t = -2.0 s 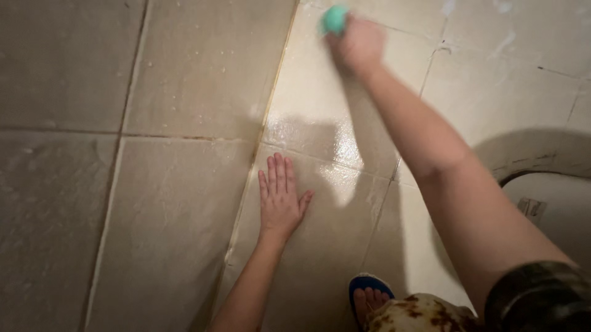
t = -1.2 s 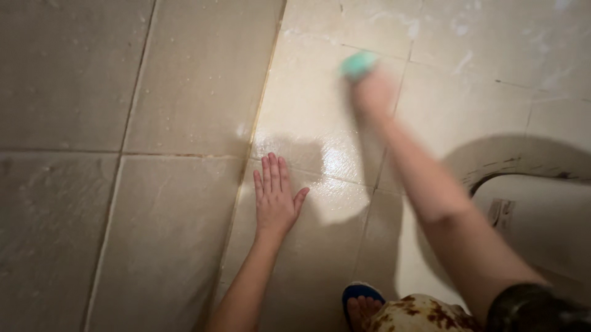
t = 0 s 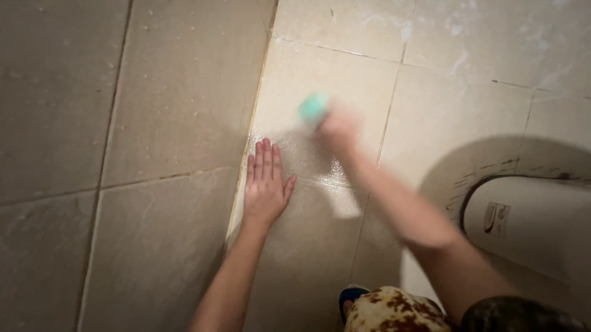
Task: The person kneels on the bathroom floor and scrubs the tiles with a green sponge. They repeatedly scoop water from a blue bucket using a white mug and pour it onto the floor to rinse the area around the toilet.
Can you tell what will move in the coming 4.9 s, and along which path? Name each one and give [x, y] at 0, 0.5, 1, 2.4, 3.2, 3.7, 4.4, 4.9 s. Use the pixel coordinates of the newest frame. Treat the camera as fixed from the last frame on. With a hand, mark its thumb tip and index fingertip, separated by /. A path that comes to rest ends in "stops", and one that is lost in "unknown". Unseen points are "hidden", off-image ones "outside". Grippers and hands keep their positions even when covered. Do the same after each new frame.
green scrub brush: [314, 109] [384, 46] [303, 79] [392, 94] [251, 208] [253, 203] [355, 85] [445, 60]
left hand: [295, 175]/[273, 145] [275, 200]/[259, 171] [278, 222]/[258, 195] [286, 239]/[266, 211] [272, 240]/[250, 217] [279, 249]/[256, 226] [298, 226]/[278, 199] [284, 226]/[266, 193]
right hand: [314, 118]/[330, 112] [372, 53]/[391, 52] [305, 87]/[318, 80] [378, 101]/[403, 95] [268, 204]/[267, 200] [264, 215]/[266, 202] [359, 96]/[364, 91] [415, 61]/[430, 69]

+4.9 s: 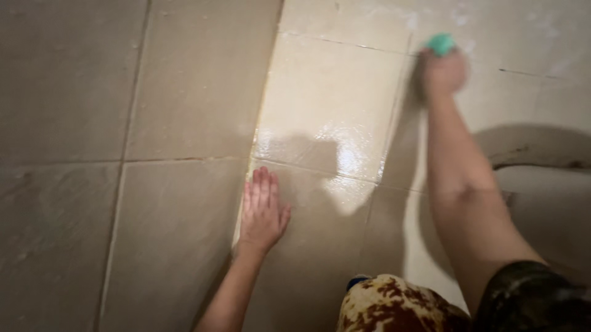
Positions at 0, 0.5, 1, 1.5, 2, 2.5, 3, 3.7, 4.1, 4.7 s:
green scrub brush: [440, 45] [421, 62] [489, 84] [424, 126] [457, 78] [455, 5] outside outside outside outside
left hand: [288, 205]/[271, 173] [311, 182]/[294, 149] [368, 148]/[353, 77] [418, 39]/outside [485, 11]/outside outside outside outside outside outside
right hand: [411, 47]/[426, 55] [401, 68]/[416, 71] [469, 83]/[482, 99] [410, 131]/[422, 129] [444, 86]/[461, 80] [456, 4]/[470, 7] outside outside outside outside

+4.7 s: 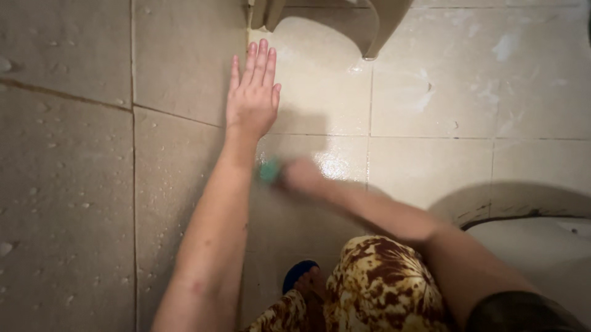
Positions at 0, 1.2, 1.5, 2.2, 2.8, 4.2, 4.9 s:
green scrub brush: [270, 172] [264, 178] [376, 92] [333, 155] [341, 169] [459, 110] [564, 33]
left hand: [278, 86]/[270, 48] [290, 83]/[284, 46] [304, 86]/[299, 46] [354, 99]/[352, 58] [373, 107]/[369, 62] [453, 21]/outside [504, 42]/outside
right hand: [281, 182]/[284, 168] [274, 174]/[283, 167] [359, 103]/[373, 105] [347, 160]/[356, 152] [352, 173]/[358, 161] [444, 119]/[456, 130] [532, 45]/[538, 56]

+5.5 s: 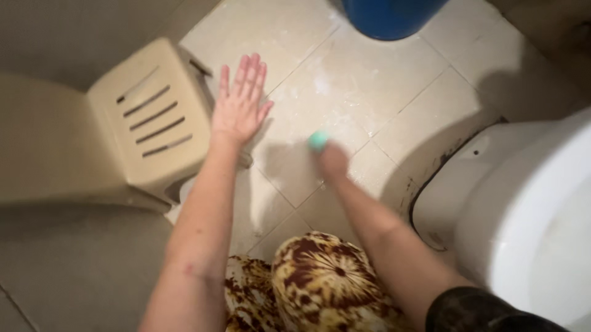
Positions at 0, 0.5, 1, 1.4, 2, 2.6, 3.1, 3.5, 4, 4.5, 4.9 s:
green scrub brush: [319, 142] [317, 73] [334, 34] [298, 34] outside outside outside [257, 12] outside outside [236, 7]
left hand: [273, 101]/[263, 62] [269, 66]/[260, 21] [264, 20]/outside outside outside outside outside outside outside outside outside
right hand: [315, 149]/[324, 151] [306, 75]/[320, 79] [325, 37]/[337, 45] [291, 39]/[306, 43] outside outside outside [264, 12]/[266, 9] outside outside [239, 10]/[242, 8]

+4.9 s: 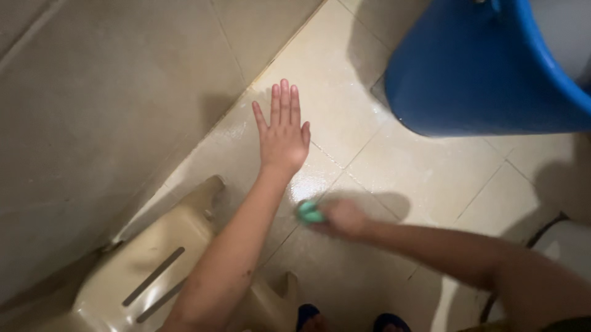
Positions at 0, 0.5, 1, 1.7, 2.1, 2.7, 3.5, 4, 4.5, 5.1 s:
green scrub brush: [311, 213] [329, 163] [344, 149] [390, 239] [534, 184] [552, 188] outside outside outside [570, 192]
left hand: [308, 124]/[291, 86] [304, 129]/[292, 94] [309, 138]/[300, 103] [392, 231]/[406, 193] [527, 235]/[534, 187] [551, 222]/[570, 181] [536, 225]/[550, 184] [553, 229]/[570, 187] [554, 224]/[568, 182] [559, 227]/[572, 185]
right hand: [320, 222]/[319, 211] [333, 181]/[339, 167] [341, 162]/[351, 157] [393, 253]/[397, 244] [528, 190]/[533, 193] [565, 199]/[561, 206] outside outside [582, 133]/[581, 143] [566, 193]/[572, 194]

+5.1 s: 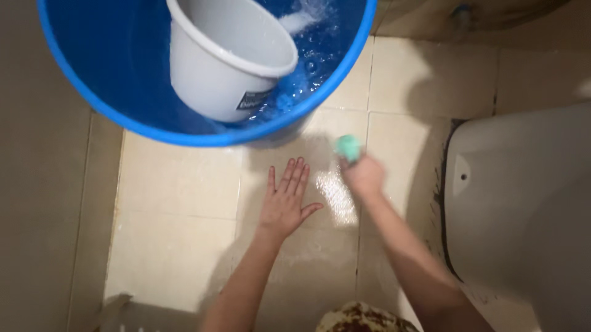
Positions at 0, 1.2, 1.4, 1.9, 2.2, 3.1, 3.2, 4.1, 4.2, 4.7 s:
green scrub brush: [348, 148] [215, 271] [156, 209] [99, 216] outside [57, 219] [61, 216] [89, 194] [74, 199] [81, 192]
left hand: [322, 206]/[305, 164] [153, 309]/[121, 280] [98, 303]/[58, 282] [28, 315]/outside [15, 329]/outside outside [19, 331]/outside [32, 318]/outside [31, 320]/outside [24, 322]/outside
right hand: [341, 154]/[356, 146] [226, 277]/[224, 264] [153, 222]/[168, 207] [99, 234]/[115, 221] outside [59, 231]/[74, 217] [106, 310]/[115, 294] [86, 206]/[104, 194] [73, 211]/[94, 203] [73, 204]/[99, 192]

